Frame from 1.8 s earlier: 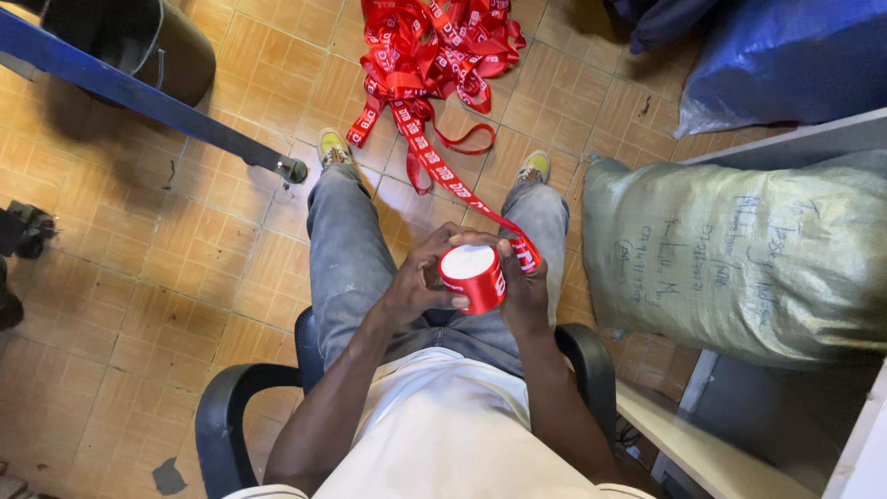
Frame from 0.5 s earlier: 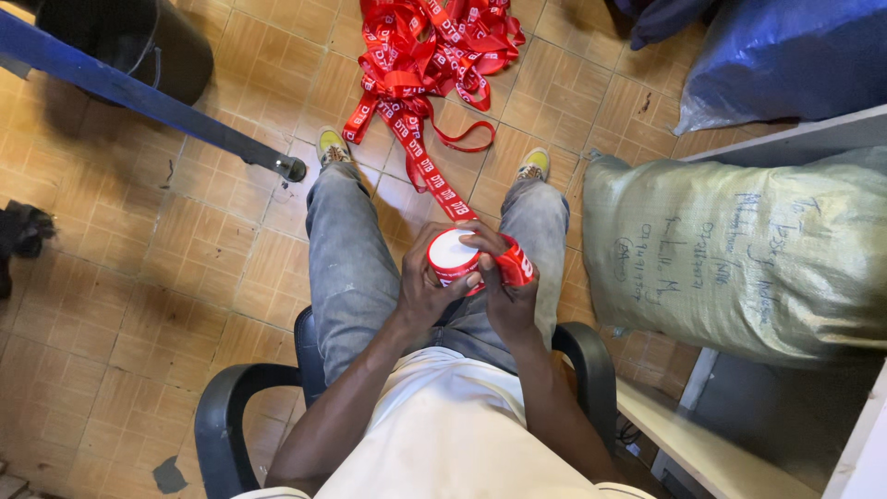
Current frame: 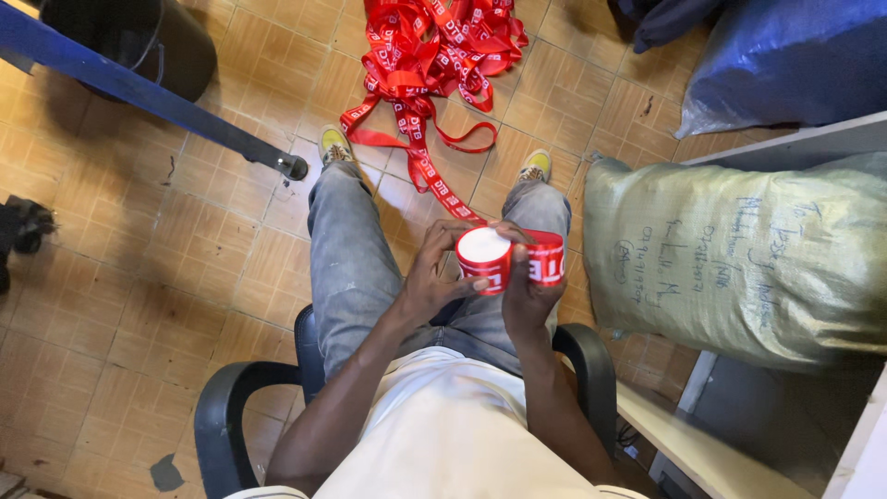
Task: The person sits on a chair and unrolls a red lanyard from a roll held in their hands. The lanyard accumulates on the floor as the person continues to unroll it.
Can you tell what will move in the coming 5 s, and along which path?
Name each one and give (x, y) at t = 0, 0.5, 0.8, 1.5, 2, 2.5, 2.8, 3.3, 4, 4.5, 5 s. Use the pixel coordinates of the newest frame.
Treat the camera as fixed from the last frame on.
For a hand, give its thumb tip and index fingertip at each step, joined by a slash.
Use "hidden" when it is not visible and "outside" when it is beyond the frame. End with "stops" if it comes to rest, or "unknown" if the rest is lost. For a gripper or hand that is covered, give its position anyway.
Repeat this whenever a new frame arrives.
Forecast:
roll of red printed lanyard ribbon: (484, 259) (479, 256) (476, 260) (478, 244) (465, 232) (463, 245) (461, 240) (466, 241) stops
left hand: (488, 284)/(480, 238) (480, 275)/(485, 231) (479, 283)/(484, 237) (485, 270)/(487, 220) (465, 251)/(473, 215) (460, 271)/(480, 221) (473, 264)/(468, 223) (479, 264)/(475, 222) (471, 284)/(481, 227) stops
right hand: (517, 243)/(500, 231) (506, 238)/(492, 225) (504, 233)/(479, 221) (512, 227)/(495, 216) (501, 219)/(487, 209) (481, 214)/(467, 206) (489, 221)/(471, 211) (494, 221)/(475, 210) (495, 221)/(486, 216) (495, 214)/(480, 207) (497, 217)/(484, 208)

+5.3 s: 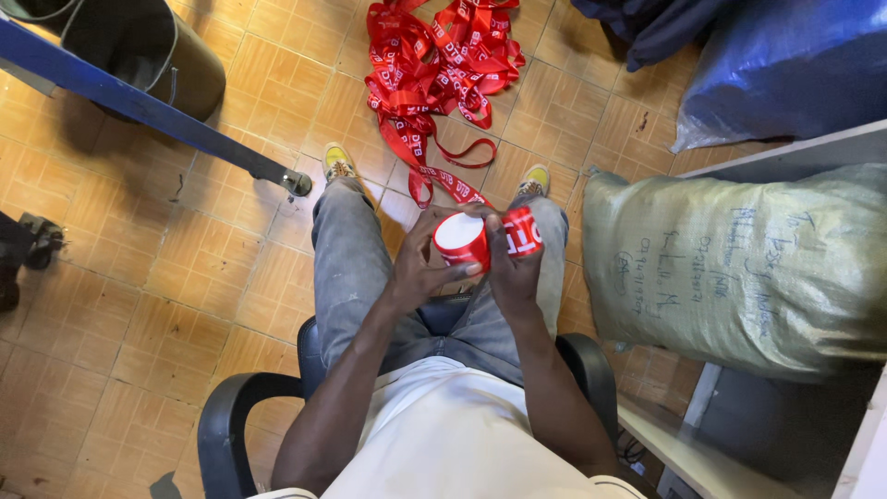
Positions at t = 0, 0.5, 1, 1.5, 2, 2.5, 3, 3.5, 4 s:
roll of red printed lanyard ribbon: (462, 243) (459, 241) (464, 246) (444, 246) (467, 241) stops
left hand: (481, 275)/(472, 222) (485, 268)/(470, 224) (485, 277)/(470, 230) (468, 264)/(453, 226) (482, 267)/(467, 227) (485, 266)/(475, 225) (480, 271)/(473, 225) (472, 261)/(471, 224) (466, 256)/(474, 218)
right hand: (489, 226)/(482, 221) (484, 219)/(474, 215) (486, 228)/(476, 228) (465, 236)/(452, 217) (496, 236)/(488, 234) (502, 219)/(485, 207) (501, 216)/(484, 204) (502, 207)/(480, 201) (497, 210)/(486, 199)

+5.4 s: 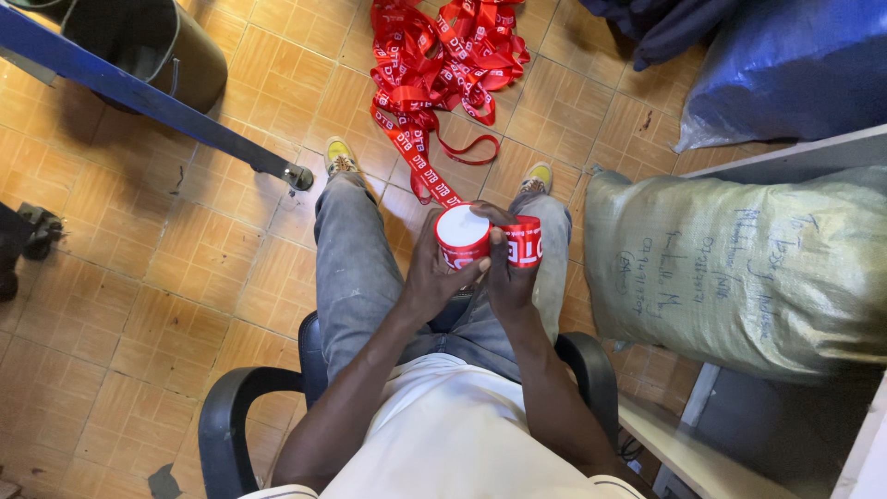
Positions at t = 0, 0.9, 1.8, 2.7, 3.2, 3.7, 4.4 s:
roll of red printed lanyard ribbon: (463, 237) (465, 254) (472, 255) (469, 240) (470, 239) (461, 239) (467, 259)
left hand: (488, 259)/(464, 210) (461, 273)/(480, 230) (488, 287)/(488, 239) (482, 267)/(473, 226) (485, 270)/(474, 230) (482, 267)/(467, 219) (472, 286)/(484, 239)
right hand: (496, 235)/(481, 207) (495, 238)/(485, 229) (500, 226)/(483, 218) (504, 229)/(489, 222) (503, 222)/(480, 213) (491, 222)/(475, 213) (494, 228)/(488, 216)

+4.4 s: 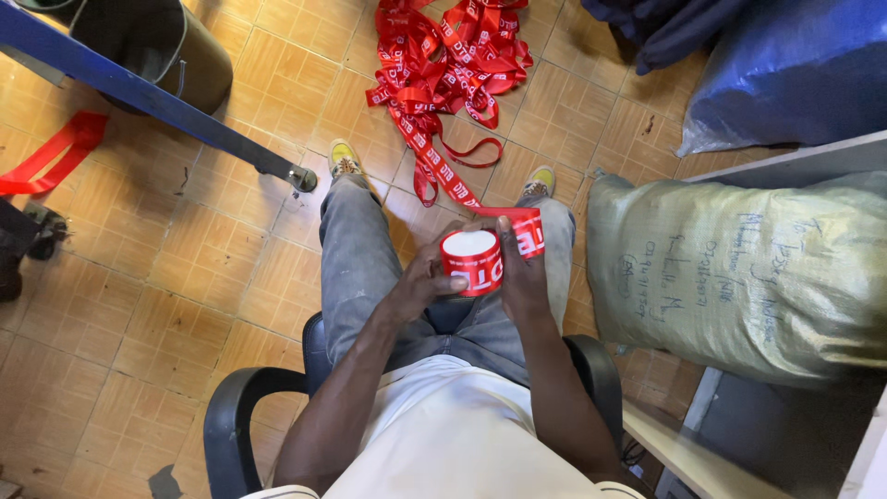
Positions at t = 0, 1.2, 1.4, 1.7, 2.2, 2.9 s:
roll of red printed lanyard ribbon: (473, 259) (458, 246) (457, 246) (437, 243) (398, 283) (357, 320)
left hand: (478, 285)/(489, 239) (476, 270)/(467, 229) (476, 269)/(468, 228) (460, 263)/(448, 227) (417, 295)/(415, 258) (372, 335)/(376, 300)
right hand: (499, 229)/(493, 216) (490, 230)/(471, 223) (492, 226)/(471, 218) (455, 238)/(446, 210) (421, 261)/(399, 253) (379, 292)/(361, 284)

